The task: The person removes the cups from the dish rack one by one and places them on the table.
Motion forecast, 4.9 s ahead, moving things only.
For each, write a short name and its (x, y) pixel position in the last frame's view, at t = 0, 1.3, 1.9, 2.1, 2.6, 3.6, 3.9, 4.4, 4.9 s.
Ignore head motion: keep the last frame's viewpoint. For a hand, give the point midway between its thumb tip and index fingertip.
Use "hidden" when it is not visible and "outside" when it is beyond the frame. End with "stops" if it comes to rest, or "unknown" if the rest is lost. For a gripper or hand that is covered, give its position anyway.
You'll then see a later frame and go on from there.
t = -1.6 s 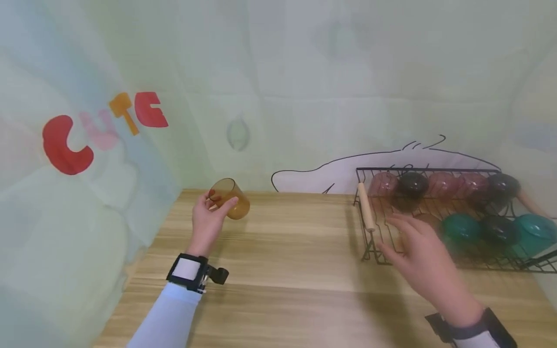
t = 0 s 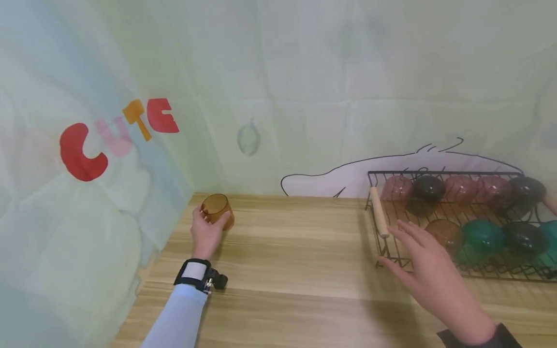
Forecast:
amber translucent cup: (444, 238) (444, 238) (437, 242) (437, 242) (436, 239) (401, 213) (373, 215) (350, 226) (343, 232)
left hand: (206, 207) (292, 224) (320, 254) (322, 258) (320, 259) (307, 229) (303, 222) (312, 220) (313, 220)
right hand: (370, 243) (415, 229) (410, 232) (409, 234) (409, 236) (388, 212) (369, 219) (345, 232) (338, 237)

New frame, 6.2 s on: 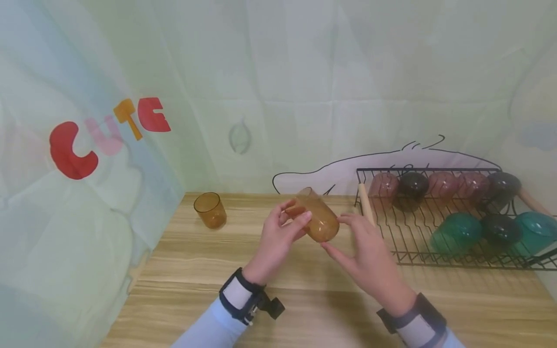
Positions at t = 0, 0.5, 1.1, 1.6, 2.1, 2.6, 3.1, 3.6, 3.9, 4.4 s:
amber translucent cup: (314, 215) (276, 197) (250, 204) (244, 208) stops
teal translucent cup: (456, 234) (456, 234) (456, 234) (456, 234) (456, 234) (456, 234) (456, 234) (456, 234) (456, 234) (442, 237)
left hand: (293, 206) (260, 191) (239, 199) (233, 203) unknown
right hand: (321, 230) (338, 225) (340, 226) (340, 224) (340, 224) (340, 224) (351, 221) (390, 211) (409, 219) (416, 223)

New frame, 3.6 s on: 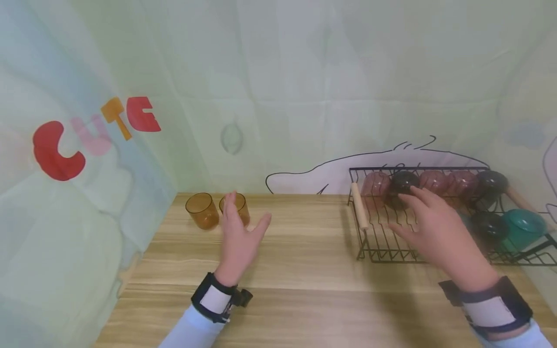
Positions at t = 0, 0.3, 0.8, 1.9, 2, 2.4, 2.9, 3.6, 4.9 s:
teal translucent cup: (461, 227) (461, 227) (432, 235) (431, 236) (429, 234) (414, 215) (375, 195) (328, 202) (313, 213)
left hand: (243, 202) (269, 213) (299, 237) (301, 252) (301, 251) (292, 235) (290, 222) (287, 200) (293, 202)
right hand: (382, 210) (401, 218) (408, 221) (419, 217) (421, 217) (406, 211) (375, 198) (331, 209) (314, 226)

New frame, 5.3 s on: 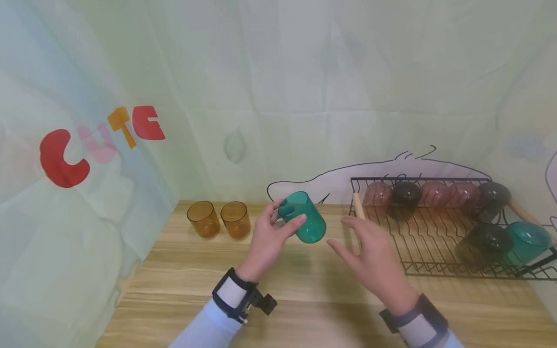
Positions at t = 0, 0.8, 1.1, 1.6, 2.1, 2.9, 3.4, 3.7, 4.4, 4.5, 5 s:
teal translucent cup: (303, 217) (278, 217) (276, 222) (272, 223) stops
smoky gray translucent cup: (484, 245) (484, 245) (484, 245) (484, 245) (484, 245) (484, 245) (484, 245) (480, 244) (472, 244) (472, 244) (466, 244)
left hand: (285, 206) (267, 208) (266, 213) (263, 214) (261, 213) (259, 213) (279, 217) (293, 228) (298, 243) (297, 243) (293, 244)
right hand: (324, 229) (330, 228) (327, 231) (325, 233) (324, 233) (338, 227) (407, 217) (440, 226) (451, 238) stops

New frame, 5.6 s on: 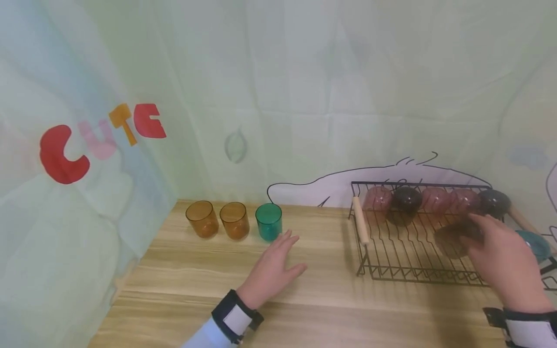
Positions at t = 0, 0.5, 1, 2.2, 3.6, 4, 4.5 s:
smoky gray translucent cup: (458, 238) (421, 204) (370, 205) (336, 224) (314, 219) (308, 223) (308, 223)
left hand: (292, 248) (294, 239) (294, 225) (304, 216) (296, 211) (295, 216) (297, 218)
right hand: (452, 226) (420, 200) (376, 204) (337, 220) (362, 226) (367, 235) (364, 239)

